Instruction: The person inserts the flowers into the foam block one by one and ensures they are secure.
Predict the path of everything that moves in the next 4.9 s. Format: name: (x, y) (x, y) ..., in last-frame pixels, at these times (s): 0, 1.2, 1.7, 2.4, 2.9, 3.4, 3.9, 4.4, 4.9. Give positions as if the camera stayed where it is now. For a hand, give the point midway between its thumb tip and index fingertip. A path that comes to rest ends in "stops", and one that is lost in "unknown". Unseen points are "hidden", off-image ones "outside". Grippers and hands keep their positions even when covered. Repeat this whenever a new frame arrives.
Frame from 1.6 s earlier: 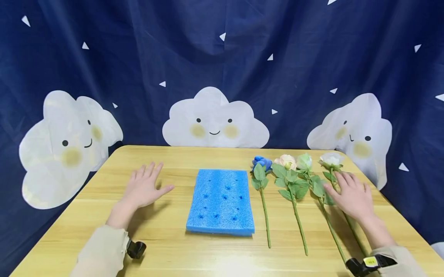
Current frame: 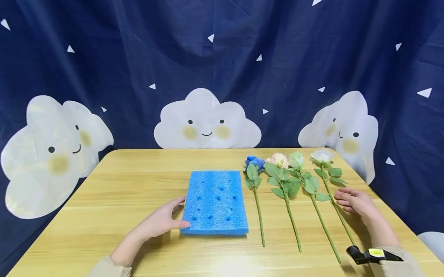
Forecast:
white rose: (331, 195) (331, 196) (338, 191) (332, 153) (297, 140) (262, 127) (240, 118) (227, 118) (216, 122)
right hand: (336, 194) (335, 202) (337, 197) (332, 175) (300, 168) (262, 156) (237, 148) (220, 146) (209, 148)

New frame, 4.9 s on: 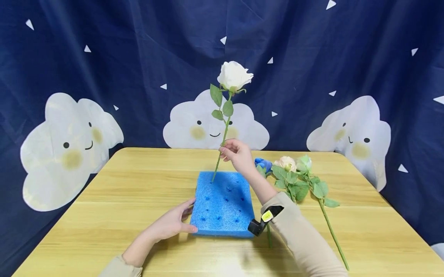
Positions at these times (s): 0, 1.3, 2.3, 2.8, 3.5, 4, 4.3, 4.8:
white rose: (228, 123) (214, 129) stops
right hand: (219, 148) (210, 161) (210, 165) (230, 159) (280, 169) (317, 186) (330, 193) (327, 207)

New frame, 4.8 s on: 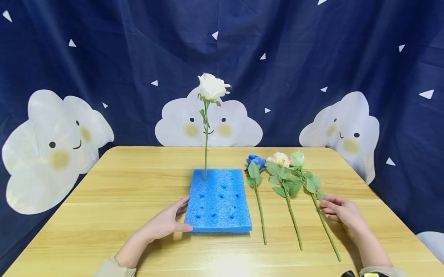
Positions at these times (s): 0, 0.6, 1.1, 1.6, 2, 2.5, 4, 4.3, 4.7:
pale green rose: (314, 199) (313, 197) (312, 196) (313, 196) (312, 196) (317, 182) (294, 153) (283, 143) (268, 128)
right hand: (320, 202) (316, 206) (317, 210) (316, 209) (314, 209) (322, 202) (292, 178) (280, 172) (263, 159)

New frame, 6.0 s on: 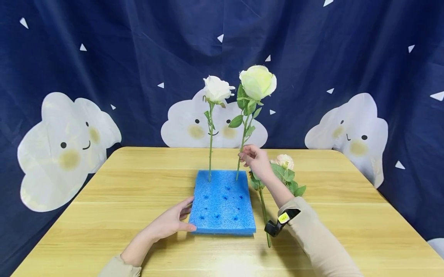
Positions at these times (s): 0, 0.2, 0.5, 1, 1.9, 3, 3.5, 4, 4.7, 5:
pale green rose: (246, 124) (246, 125) (243, 127) (242, 129) (242, 133) stops
right hand: (239, 154) (239, 154) (237, 156) (236, 158) (236, 163) (254, 163) (276, 164) (297, 172) (299, 196) (295, 202)

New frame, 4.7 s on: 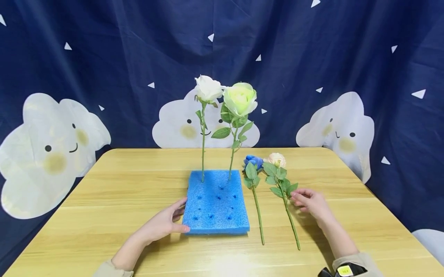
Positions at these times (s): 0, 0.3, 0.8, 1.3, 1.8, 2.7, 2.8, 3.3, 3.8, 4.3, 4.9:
peach rose: (285, 199) (285, 199) (284, 198) (286, 196) (286, 197) (292, 177) (293, 174) (292, 167) (291, 154) (285, 138) (258, 127)
right hand: (292, 194) (288, 200) (284, 205) (287, 204) (287, 206) (289, 195) (289, 192) (286, 189) (283, 185) (276, 180) (250, 179)

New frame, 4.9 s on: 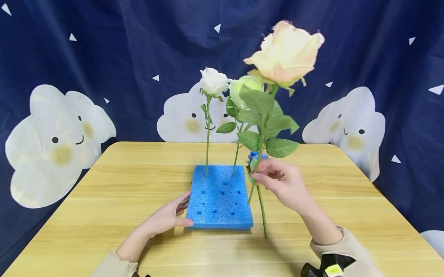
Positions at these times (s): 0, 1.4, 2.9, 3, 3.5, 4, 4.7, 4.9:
peach rose: (264, 123) (215, 147) (214, 152) (213, 152) (209, 155) (207, 158) stops
right hand: (255, 177) (205, 183) (204, 186) (204, 186) (203, 189) (202, 191) stops

